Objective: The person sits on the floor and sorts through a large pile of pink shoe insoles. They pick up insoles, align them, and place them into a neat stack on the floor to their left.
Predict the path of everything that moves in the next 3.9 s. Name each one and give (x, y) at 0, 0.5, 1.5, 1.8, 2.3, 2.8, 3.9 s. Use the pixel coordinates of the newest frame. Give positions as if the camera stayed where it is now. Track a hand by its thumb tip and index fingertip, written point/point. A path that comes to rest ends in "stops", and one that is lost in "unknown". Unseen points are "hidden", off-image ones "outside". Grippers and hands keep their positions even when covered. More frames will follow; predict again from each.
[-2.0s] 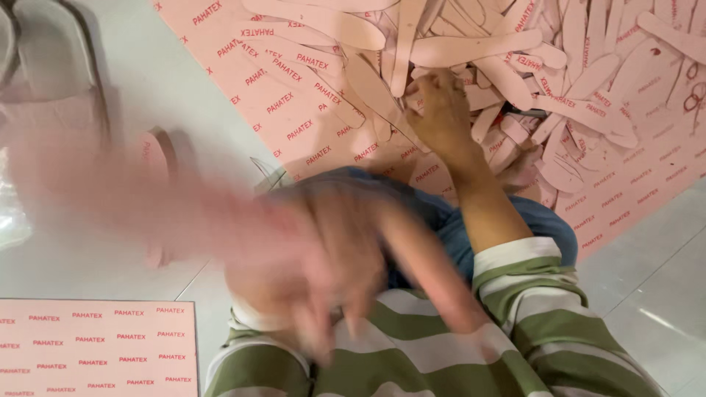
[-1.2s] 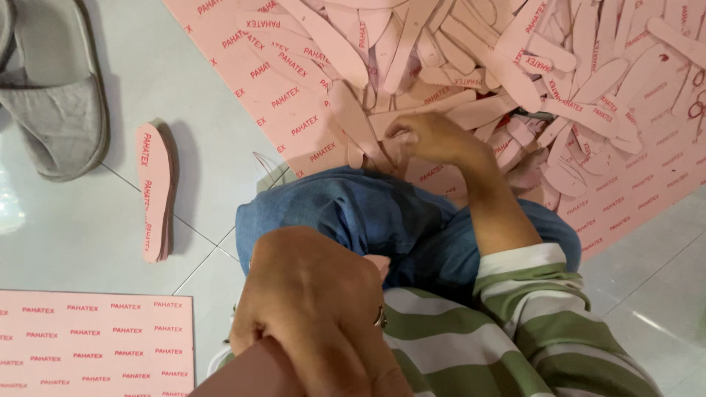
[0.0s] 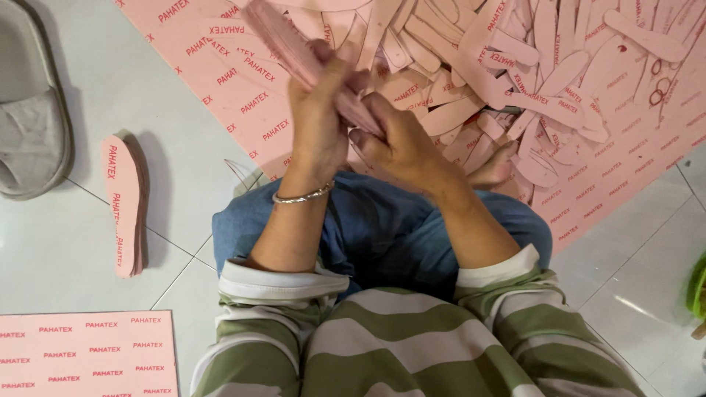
bunch of pink insoles: (314, 68) (364, 53) (405, 56) (406, 54) (399, 61) (399, 64) (368, 71)
left hand: (341, 55)/(331, 52) (383, 79)/(395, 50) (407, 98)/(409, 87) (405, 97)/(409, 86) (395, 91)/(408, 85) (391, 88)/(409, 79) (367, 83)/(399, 70)
right hand: (356, 137)/(360, 112) (394, 121)/(409, 68) (435, 74)/(433, 54) (455, 69)/(447, 47) (433, 79)/(426, 55) (448, 73)/(439, 51) (470, 61)/(459, 40)

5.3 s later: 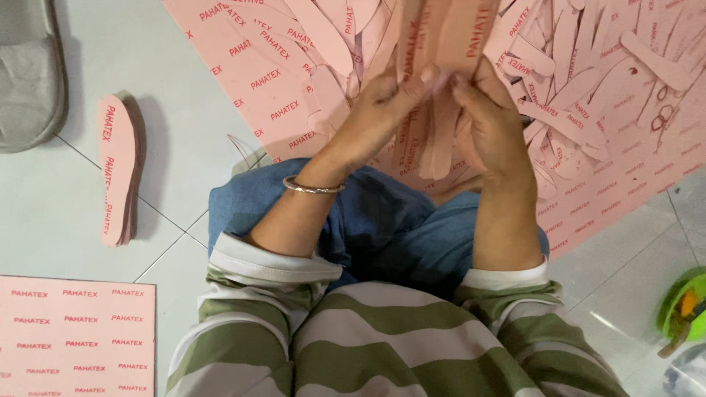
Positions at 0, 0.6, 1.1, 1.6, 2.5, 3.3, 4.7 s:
bunch of pink insoles: (443, 55) (413, 41) (377, 48) (456, 91) (261, 68) (158, 135) (313, 86)
left hand: (427, 78)/(440, 72) (420, 70)/(355, 38) (410, 64)/(418, 74) (444, 144)/(445, 129) (301, 76)/(264, 45) (172, 144)/(153, 139) (233, 51)/(325, 33)
right hand: (455, 83)/(445, 47) (410, 109)/(420, 68) (398, 135)/(395, 94) (479, 87)/(484, 36) (455, 84)/(470, 40) (426, 107)/(410, 85) (346, 153)/(338, 139)

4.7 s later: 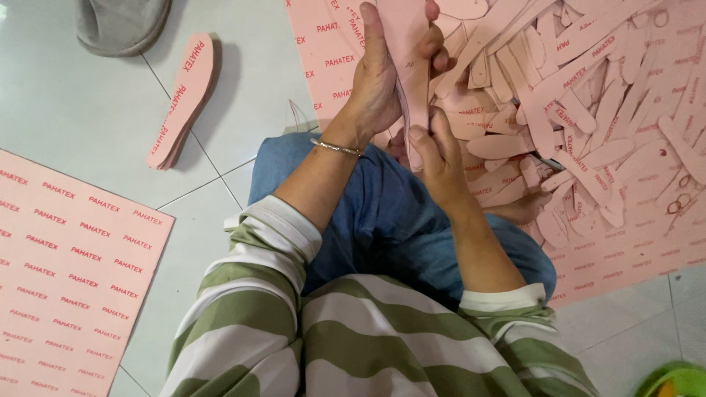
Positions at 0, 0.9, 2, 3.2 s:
bunch of pink insoles: (408, 61) (395, 45) (186, 95) (200, 83)
left hand: (360, 7)/(437, 17) (413, 20)/(400, 18) (211, 103)/(174, 78) (218, 110)/(183, 88)
right hand: (413, 129)/(407, 118) (396, 127)/(413, 93) (409, 134)/(411, 113) (419, 143)/(422, 126)

